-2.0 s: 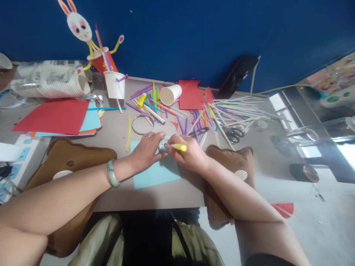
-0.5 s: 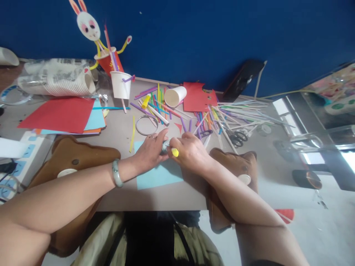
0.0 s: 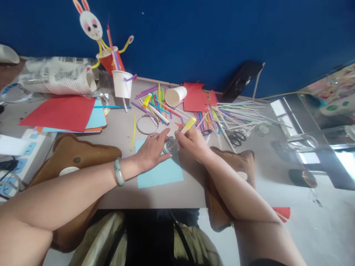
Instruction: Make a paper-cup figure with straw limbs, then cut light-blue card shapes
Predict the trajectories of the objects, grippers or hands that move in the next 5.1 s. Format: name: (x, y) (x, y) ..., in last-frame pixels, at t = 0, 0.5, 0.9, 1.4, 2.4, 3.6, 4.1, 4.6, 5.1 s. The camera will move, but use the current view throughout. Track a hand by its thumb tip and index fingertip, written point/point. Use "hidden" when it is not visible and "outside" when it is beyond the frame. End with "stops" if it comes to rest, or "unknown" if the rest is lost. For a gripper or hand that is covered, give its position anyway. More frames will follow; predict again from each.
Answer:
white pen with yellow end: (186, 128) (199, 137) (188, 133) (236, 121) (239, 121) (199, 120) (206, 129) (194, 130) (196, 127)
small clear tape roll: (171, 146) (170, 147) (174, 145) (214, 112) (218, 111) (178, 125) stops
left hand: (172, 154)/(172, 130) (170, 155)/(170, 127) (167, 157)/(167, 127) (168, 147)/(169, 126) (144, 103)/(141, 123) (163, 134)/(156, 129) (159, 158)/(153, 138) (158, 158)/(154, 143) (159, 157)/(160, 137)
right hand: (176, 131)/(182, 142) (185, 133)/(182, 132) (176, 150)/(181, 138) (217, 112)/(228, 109) (227, 108)/(231, 113) (179, 131)/(185, 117) (187, 148)/(195, 133) (180, 148)/(182, 130) (171, 143)/(170, 142)

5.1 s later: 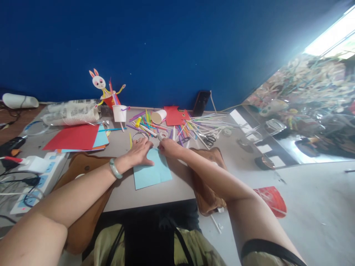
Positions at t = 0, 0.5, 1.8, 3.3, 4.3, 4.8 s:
light-blue card sheet: (152, 167) (163, 145) hidden (153, 130) (163, 130) (154, 134)
black-handled scissors: (208, 139) hidden (209, 139) (182, 132) (189, 128) (182, 133)
left hand: (153, 163)/(152, 148) (154, 137)/(150, 131) unknown
right hand: (161, 151)/(160, 150) (178, 140)/(182, 139) (212, 141)/(213, 141) (175, 134)/(178, 137) (180, 132)/(180, 134) (172, 140)/(173, 143)

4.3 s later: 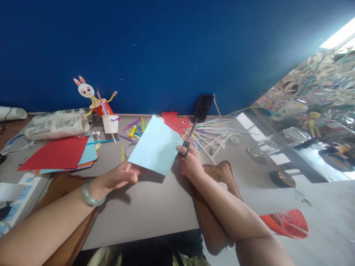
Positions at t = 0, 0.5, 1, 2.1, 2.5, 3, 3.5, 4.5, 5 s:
light-blue card sheet: (156, 146) (145, 151) (127, 133) (133, 136) (131, 135) (132, 135) (134, 138) (134, 139) (140, 145)
black-handled scissors: (188, 141) (179, 147) (165, 156) (162, 159) (165, 157) (162, 159) stops
right hand: (177, 147)/(178, 148) (167, 156)/(169, 159) (158, 166)/(164, 166) (159, 170)/(166, 171) (160, 167)/(166, 169) (159, 169)/(165, 171) (159, 170)/(167, 173) (159, 170)/(172, 173) (160, 168)/(172, 173)

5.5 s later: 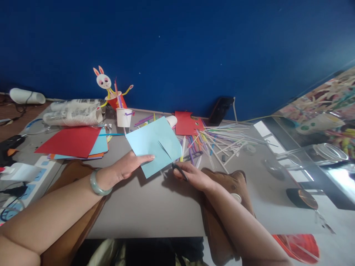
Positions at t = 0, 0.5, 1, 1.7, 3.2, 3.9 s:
light-blue card sheet: (154, 146) (156, 149) (156, 153) (157, 154) (157, 159) (157, 164)
left hand: (158, 155)/(157, 147) (159, 158)/(158, 148) (162, 162)/(161, 152) (163, 164)/(162, 156) (166, 170)/(166, 168) (168, 176)/(167, 182)

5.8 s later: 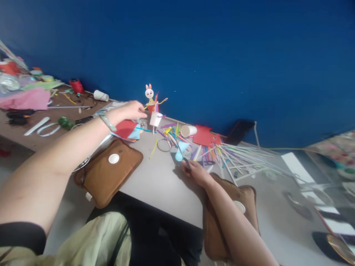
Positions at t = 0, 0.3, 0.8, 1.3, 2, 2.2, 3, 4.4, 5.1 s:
black-handled scissors: (185, 160) (186, 163) (191, 162) (198, 156) (183, 160) (185, 159) stops
light-blue card strip: (181, 151) (180, 153) (181, 136) (187, 134) (179, 136) (181, 139) (183, 143) (185, 141) (186, 140)
left hand: (146, 117)/(141, 116) (185, 146)/(177, 143) (174, 133)/(173, 132) (178, 134)/(175, 131) (179, 137)/(178, 135) (180, 141)/(180, 138) (182, 145)/(183, 143) (183, 146)/(181, 141) (182, 146)/(181, 141)
right hand: (182, 160)/(186, 171) (181, 160)/(185, 170) (185, 171)/(191, 170) (192, 159)/(190, 163) (178, 165)/(180, 170) (181, 163)/(181, 169) (184, 160)/(184, 170) (186, 160)/(187, 171) (186, 161)/(187, 172)

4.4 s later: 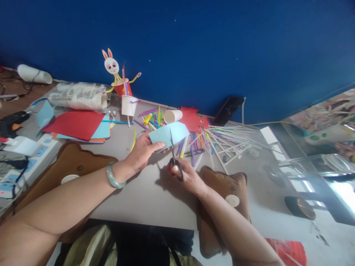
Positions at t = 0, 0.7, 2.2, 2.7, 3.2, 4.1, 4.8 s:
light-blue card strip: (169, 135) (171, 134) (177, 141) (178, 142) (177, 142) (173, 141) (172, 144)
left hand: (167, 143)/(164, 135) (166, 143)/(163, 135) (165, 148)/(163, 140) (165, 148)/(163, 141) (164, 147)/(162, 142) (162, 146)/(161, 141) (162, 149)/(162, 144)

